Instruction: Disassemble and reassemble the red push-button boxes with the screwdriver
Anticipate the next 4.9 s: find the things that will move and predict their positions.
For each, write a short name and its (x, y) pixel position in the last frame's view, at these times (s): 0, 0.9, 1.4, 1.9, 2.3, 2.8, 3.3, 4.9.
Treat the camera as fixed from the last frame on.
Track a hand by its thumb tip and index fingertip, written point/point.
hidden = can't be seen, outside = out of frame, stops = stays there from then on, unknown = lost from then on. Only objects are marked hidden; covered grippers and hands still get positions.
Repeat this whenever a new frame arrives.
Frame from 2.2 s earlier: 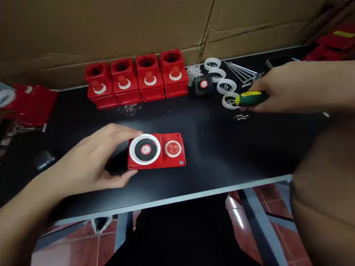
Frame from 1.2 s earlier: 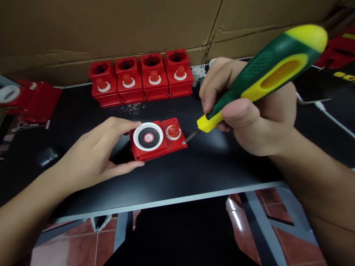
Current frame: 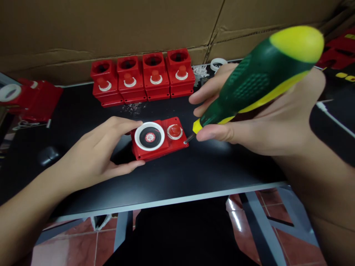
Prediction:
green and yellow screwdriver: (244, 92) (246, 91) (240, 87) (238, 80) (235, 81) (232, 82) (241, 80) (248, 81)
left hand: (141, 159)/(146, 126) (143, 162)/(147, 125) (141, 157)/(146, 120) (141, 155)/(149, 119) (141, 157)/(149, 118) (139, 157)/(145, 119) (139, 157)/(147, 121) (142, 162)/(147, 123)
right hand: (186, 152)/(199, 112) (189, 150)/(209, 109) (189, 140)/(220, 103) (204, 122)/(208, 101) unknown

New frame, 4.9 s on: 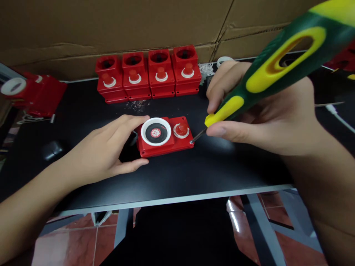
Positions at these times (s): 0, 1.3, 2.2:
green and yellow screwdriver: (263, 78) (270, 83) (263, 72)
right hand: (194, 140)/(210, 120) (195, 137)/(219, 104) (205, 126)/(231, 112)

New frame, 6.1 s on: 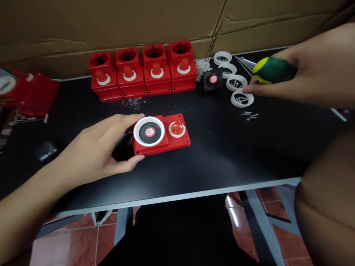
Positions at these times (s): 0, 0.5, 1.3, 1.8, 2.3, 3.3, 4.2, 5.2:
green and yellow screwdriver: (269, 71) (242, 75) (238, 78) (227, 88) (200, 104) (201, 115) stops
red box cover with white ring: (161, 132) (161, 132) (144, 107) (172, 189) (170, 179) (170, 176) stops
red box base with switch: (163, 149) (163, 148) (163, 137) stops
black button insert with red and white label: (150, 132) (151, 133) (150, 133) (150, 134) (150, 134) (153, 131) (213, 79) (212, 75)
clear round disc: hidden hidden (146, 145) (146, 145) (146, 145) (144, 150) (139, 142) (139, 142)
left hand: (138, 151)/(148, 118) (138, 150)/(145, 121) (122, 144)/(106, 94) (144, 198)/(154, 180) (145, 184)/(146, 169) (148, 156)/(148, 148) (143, 146)/(140, 143) (143, 148)/(142, 144)
right hand: (232, 88)/(276, 88) (212, 88)/(241, 88) (213, 87)/(236, 91) (208, 101)/(216, 99) (194, 112)/(192, 96) (174, 148)/(167, 149) (225, 73)/(239, 74) (209, 83)/(211, 74)

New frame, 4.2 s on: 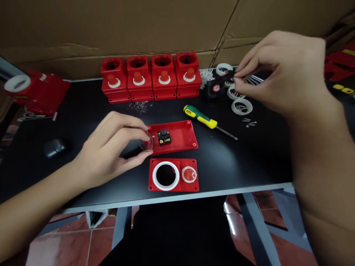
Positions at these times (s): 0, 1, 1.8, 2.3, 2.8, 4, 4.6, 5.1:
clear round disc: (146, 142) (146, 142) (146, 143) (151, 153) (217, 69) (206, 81) (205, 82) hidden
left hand: (150, 146)/(148, 143) (150, 148)/(150, 144) (150, 148)/(150, 142) (156, 166)/(151, 151) (153, 157)/(152, 136) (144, 149)/(151, 140) stops
right hand: (227, 82)/(240, 84) (212, 90)/(213, 82) (213, 95)/(208, 89) (170, 156)/(160, 155) (215, 69)/(221, 72) (209, 71)/(199, 80) (208, 73)/(201, 81) (215, 65)/(206, 74)

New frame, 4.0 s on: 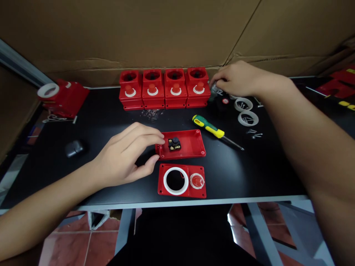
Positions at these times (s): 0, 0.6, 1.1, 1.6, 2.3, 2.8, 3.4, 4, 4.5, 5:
red box cover with white ring: (183, 181) (183, 181) (183, 181) (183, 181) (181, 160) (182, 167) (182, 165) (181, 165) stops
left hand: (156, 154)/(163, 146) (154, 153)/(163, 147) (154, 152)/(163, 146) (166, 197)/(169, 186) (167, 169)/(164, 163) (169, 177)/(171, 159) (171, 176)/(171, 155) (170, 175)/(170, 156) (169, 177)/(172, 154) (170, 183)/(171, 155)
right hand: (217, 83)/(207, 90) (216, 84)/(208, 92) (223, 78)/(214, 86) (193, 162)/(195, 160) (175, 174)/(181, 161) (170, 187)/(179, 156) (170, 180)/(179, 153) (175, 178)/(179, 153) (180, 172)/(177, 152) (183, 172)/(175, 152)

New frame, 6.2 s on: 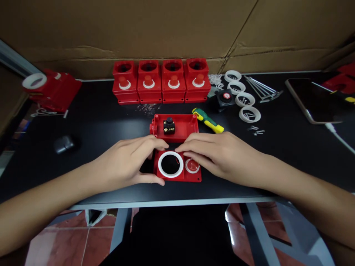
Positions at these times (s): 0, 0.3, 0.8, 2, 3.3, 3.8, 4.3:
left hand: (168, 183)/(164, 153) (168, 183)/(165, 155) (168, 182)/(165, 156) (167, 180)/(162, 157) (168, 177)/(156, 162) (166, 179)/(167, 150) (169, 180)/(163, 156)
right hand: (187, 155)/(174, 154) (174, 176)/(174, 153) (172, 176)/(177, 154) (178, 168)/(176, 153) (175, 172)/(177, 153) (185, 158)/(177, 152) (176, 176)/(177, 154)

